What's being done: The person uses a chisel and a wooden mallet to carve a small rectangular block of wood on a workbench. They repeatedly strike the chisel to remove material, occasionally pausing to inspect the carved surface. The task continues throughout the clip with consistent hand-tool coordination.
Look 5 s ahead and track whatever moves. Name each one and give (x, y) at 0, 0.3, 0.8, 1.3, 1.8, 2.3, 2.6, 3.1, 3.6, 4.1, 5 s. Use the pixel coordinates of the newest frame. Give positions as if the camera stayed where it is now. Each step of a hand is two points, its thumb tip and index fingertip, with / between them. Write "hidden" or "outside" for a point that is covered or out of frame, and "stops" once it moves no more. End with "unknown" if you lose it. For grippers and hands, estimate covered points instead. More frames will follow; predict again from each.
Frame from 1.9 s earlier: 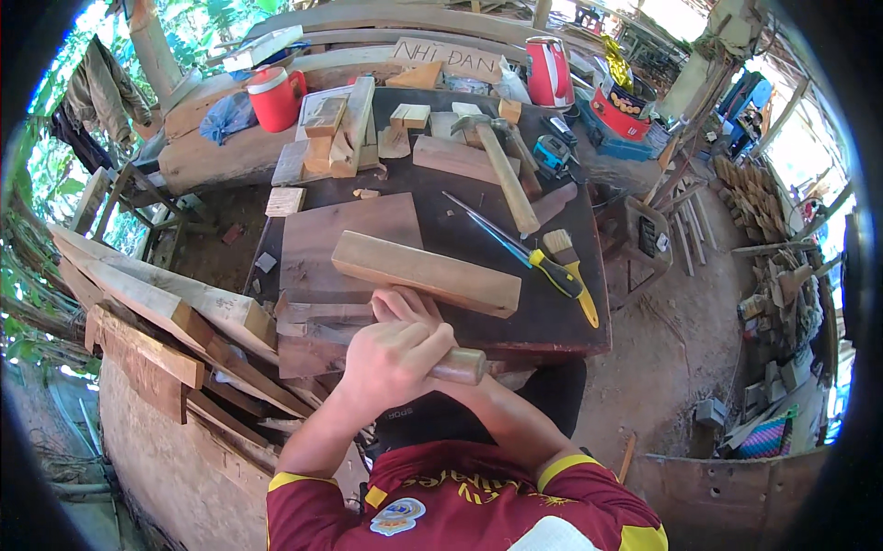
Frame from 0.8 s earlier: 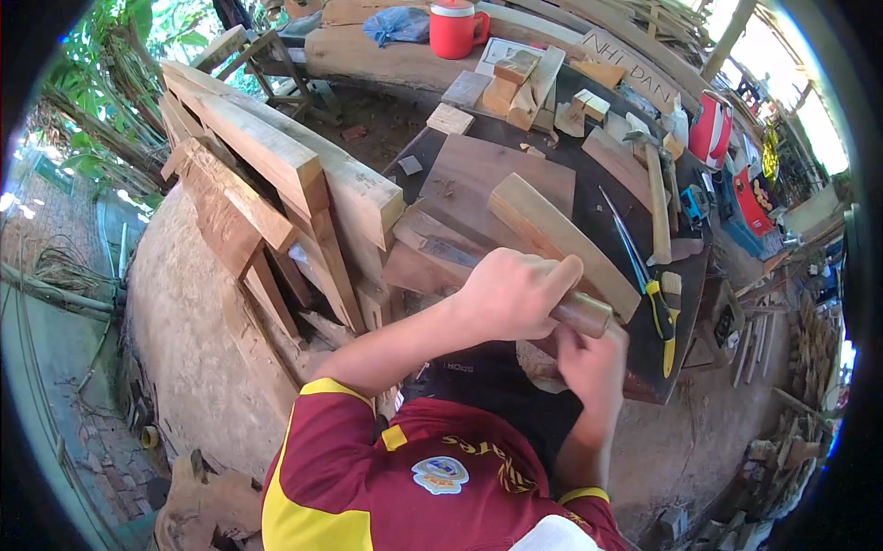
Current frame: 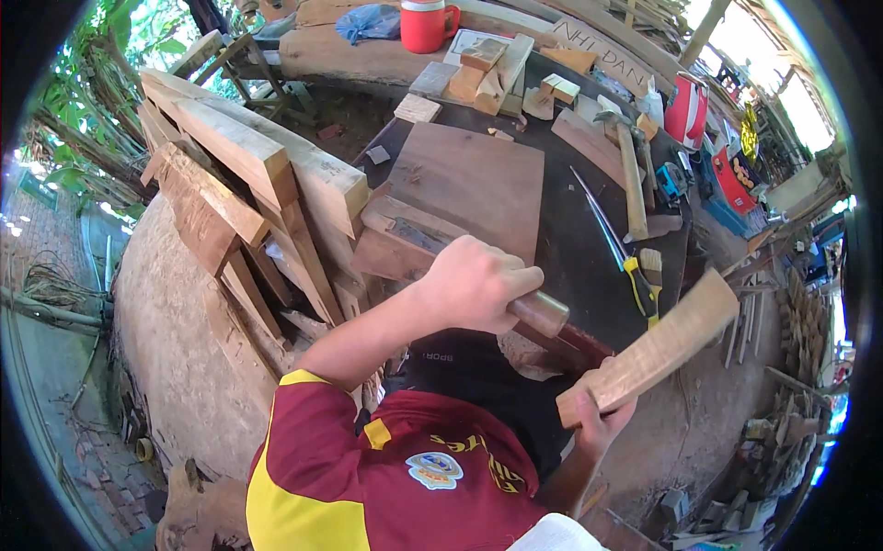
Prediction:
wood-handled chisel: (480, 271) (484, 266) (485, 262) (475, 260) (470, 260) (464, 246) (463, 304) (397, 271) (407, 261) (343, 230) (294, 246)
long wooden mallet block: (654, 353) (646, 387) (663, 407) (625, 387) (615, 406) (619, 389) (623, 392) (623, 392) (620, 388) (529, 298) (515, 257)
left hand: (512, 304)/(518, 287) (512, 294)/(517, 277) (521, 289)/(526, 270) (511, 293)/(513, 270) (499, 290)/(502, 270) (495, 281)/(500, 261) (491, 334)/(509, 314) (433, 287)/(466, 245) (451, 260)/(461, 217) (373, 210)/(377, 171) (328, 228)/(300, 227)
right hand: (583, 393)/(618, 361) (577, 400)/(636, 384) (622, 392)/(660, 401) (555, 378)/(622, 374) (544, 381)/(617, 385) (556, 383)/(626, 391) (568, 388)/(627, 398) (572, 390)/(628, 401) (569, 392)/(626, 398) (532, 361)/(560, 302) (533, 332)/(554, 253)

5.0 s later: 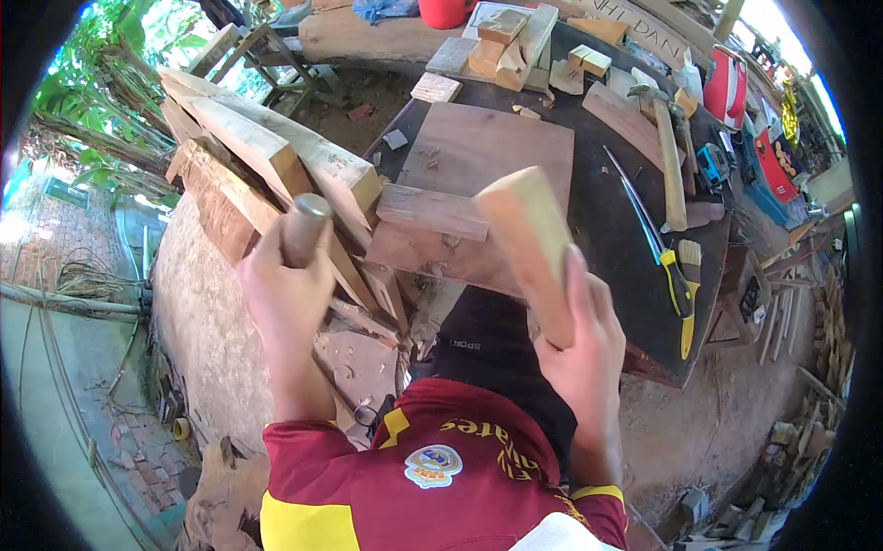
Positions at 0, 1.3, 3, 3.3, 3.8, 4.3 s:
wood-handled chisel: (302, 245) (533, 214) (519, 190) (519, 192) (537, 226) (532, 215)
long wooden mallet block: (537, 252) (702, 347) (644, 236) (710, 289) (690, 310) (724, 326)
left hand: (335, 225)/(308, 225) (579, 234)/(572, 214) (569, 203)/(561, 189) (561, 194)/(551, 181) (584, 246)/(578, 226) (584, 229)/(572, 208)
right hand: (556, 331)/(579, 249) (644, 378)/(715, 358) (607, 308)/(671, 264) (644, 298)/(698, 276) (639, 338)/(709, 314) (670, 349)/(742, 329)

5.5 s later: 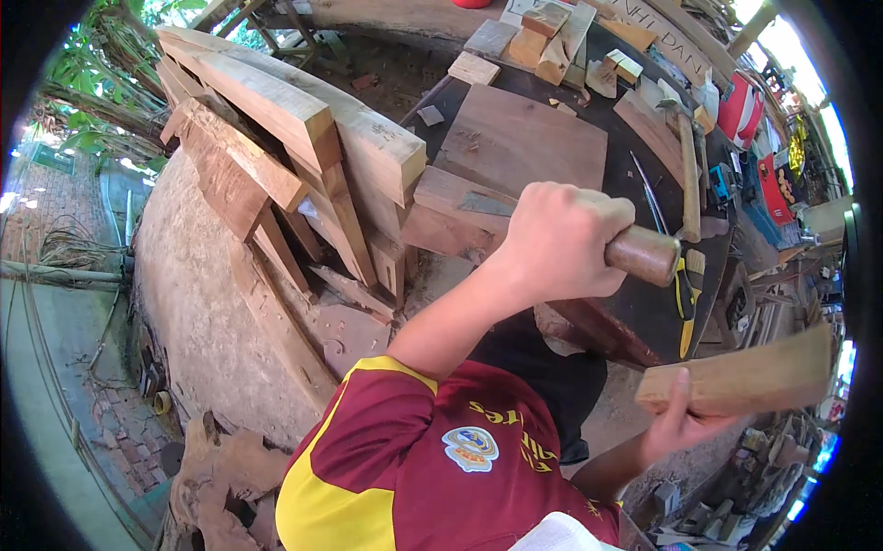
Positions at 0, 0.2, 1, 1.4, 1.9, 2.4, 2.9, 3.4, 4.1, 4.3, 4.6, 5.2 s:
wood-handled chisel: (571, 230) (573, 223) (558, 291) (447, 304) (463, 262) (591, 244) (494, 251) (464, 245) (514, 234) (596, 207) (588, 168) (577, 160)
long wooden mallet block: (737, 379) (755, 392) (679, 359) (640, 373) (629, 363) (637, 364) (638, 360) (638, 355) (654, 345) (655, 344) (662, 345) (664, 343)
small rectangular wood workpiece: (469, 201) (469, 201) (469, 201) (469, 201) (490, 203) (496, 199) (478, 196) (482, 187) stops
left hand: (606, 255)/(601, 235) (615, 247)/(607, 226) (582, 339)/(589, 319) (487, 324)/(504, 294) (497, 263)/(507, 210) (623, 271)/(632, 245) (539, 250)/(538, 201) (504, 242)/(508, 196) (568, 236)/(556, 217) (643, 222)/(634, 204) (637, 176)/(628, 161) (621, 167)/(615, 143)
right hand: (687, 373)/(747, 386) (718, 365)/(756, 388) (618, 361)/(688, 367) (587, 381)/(647, 386) (570, 379)/(635, 381) (579, 376)/(643, 385) (587, 372)/(645, 376) (588, 366)/(648, 367) (603, 359)/(663, 357) (602, 357)/(663, 357) (609, 356)/(672, 358) (611, 353)/(674, 353)

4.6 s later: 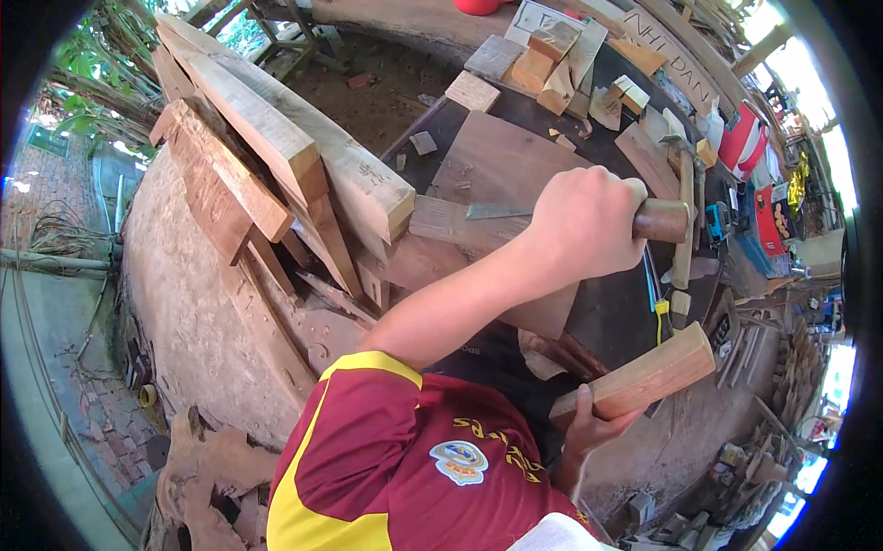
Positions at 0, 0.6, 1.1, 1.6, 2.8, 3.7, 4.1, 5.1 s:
wood-handled chisel: (579, 215) (570, 211) (570, 210) (571, 215) (571, 217) (562, 236) (563, 267) (564, 261)
long wooden mallet block: (639, 379) (640, 377) (654, 377) (659, 375) (746, 310) (734, 337) (668, 352) (681, 367)
left hand: (630, 227)/(622, 211) (614, 221)/(611, 197) (617, 221)/(610, 198) (620, 225)/(608, 208) (621, 230)/(613, 211) (609, 254)/(603, 239) (606, 291)/(602, 277) (604, 278)/(600, 263)
right hand: (586, 386)/(647, 391) (588, 385)/(650, 386) (602, 384)/(665, 385) (608, 382)/(670, 384) (685, 326)/(744, 316) (700, 336)/(741, 337) (622, 373)/(678, 355) (626, 390)/(690, 373)

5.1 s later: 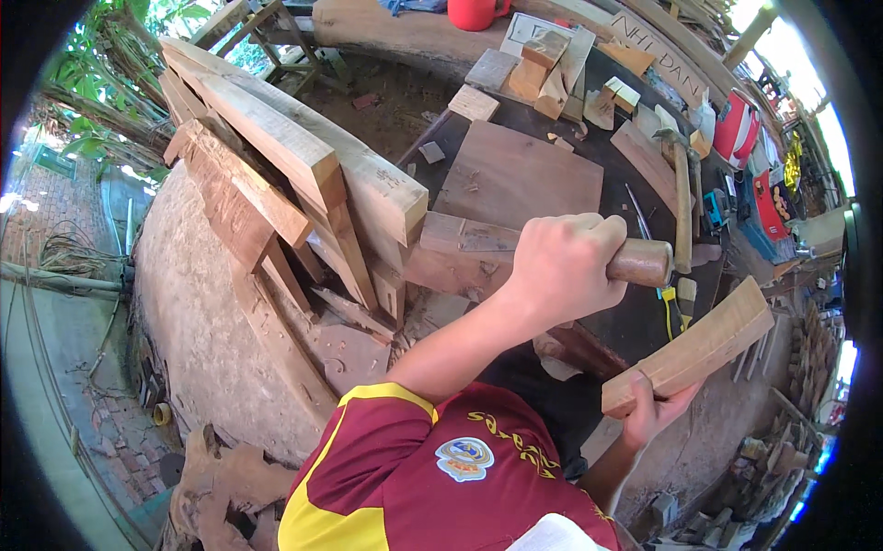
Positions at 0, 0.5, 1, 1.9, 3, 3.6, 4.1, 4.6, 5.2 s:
wood-handled chisel: (568, 251) (563, 244) (565, 254) (543, 334) (463, 278) (570, 259) (562, 235) (563, 238) (556, 234)
long wooden mallet block: (693, 351) (754, 393) (701, 356) (634, 371) (601, 387) (623, 387) (659, 408) (723, 339) (676, 295)
left hand: (608, 264)/(602, 249) (608, 253)/(596, 240) (608, 267)/(600, 253) (561, 358)/(580, 346) (509, 264)/(506, 228) (600, 277)/(627, 249) (598, 236)/(615, 212) (599, 237)/(595, 226) (593, 237)/(593, 228)
right hand: (641, 378)/(701, 357) (719, 361)/(761, 376) (643, 356)/(700, 348) (579, 398)/(631, 388) (575, 415)/(618, 393) (579, 410)/(628, 403) (612, 412)/(657, 425) (678, 360)/(716, 360) (635, 345)/(697, 323)

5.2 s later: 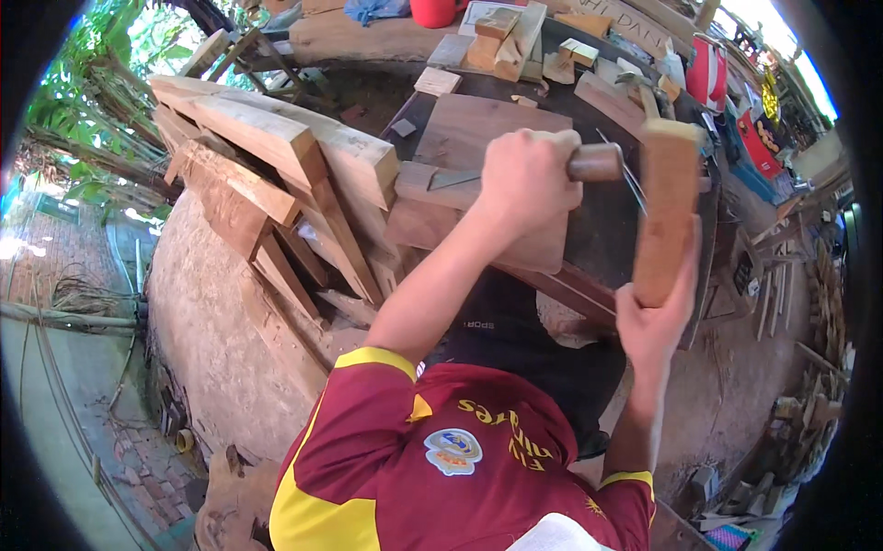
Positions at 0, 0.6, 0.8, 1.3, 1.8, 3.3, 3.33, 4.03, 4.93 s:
wood-handled chisel: (527, 169) (526, 169) (526, 169) (525, 170) (520, 154) (514, 161) (517, 161) (511, 224) (440, 230)
long wooden mallet block: (666, 211) (708, 265) (715, 299) (672, 230) (620, 201) (734, 229) (741, 250) (684, 286) (653, 318)
left hand: (565, 166)/(562, 155) (563, 168)/(560, 159) (563, 172)/(559, 158) (564, 167)/(561, 154) (561, 156)/(556, 143) (552, 167)/(547, 155) (554, 167)/(550, 155) (550, 221)/(552, 205) (473, 240)/(501, 200)
right hand: (637, 274)/(696, 234) (651, 295)/(709, 279) (668, 279)/(717, 270) (640, 267)/(690, 245) (607, 262)/(653, 223) (672, 277)/(718, 246) (686, 278)/(732, 254) (635, 324)/(680, 297) (611, 356)/(650, 329)

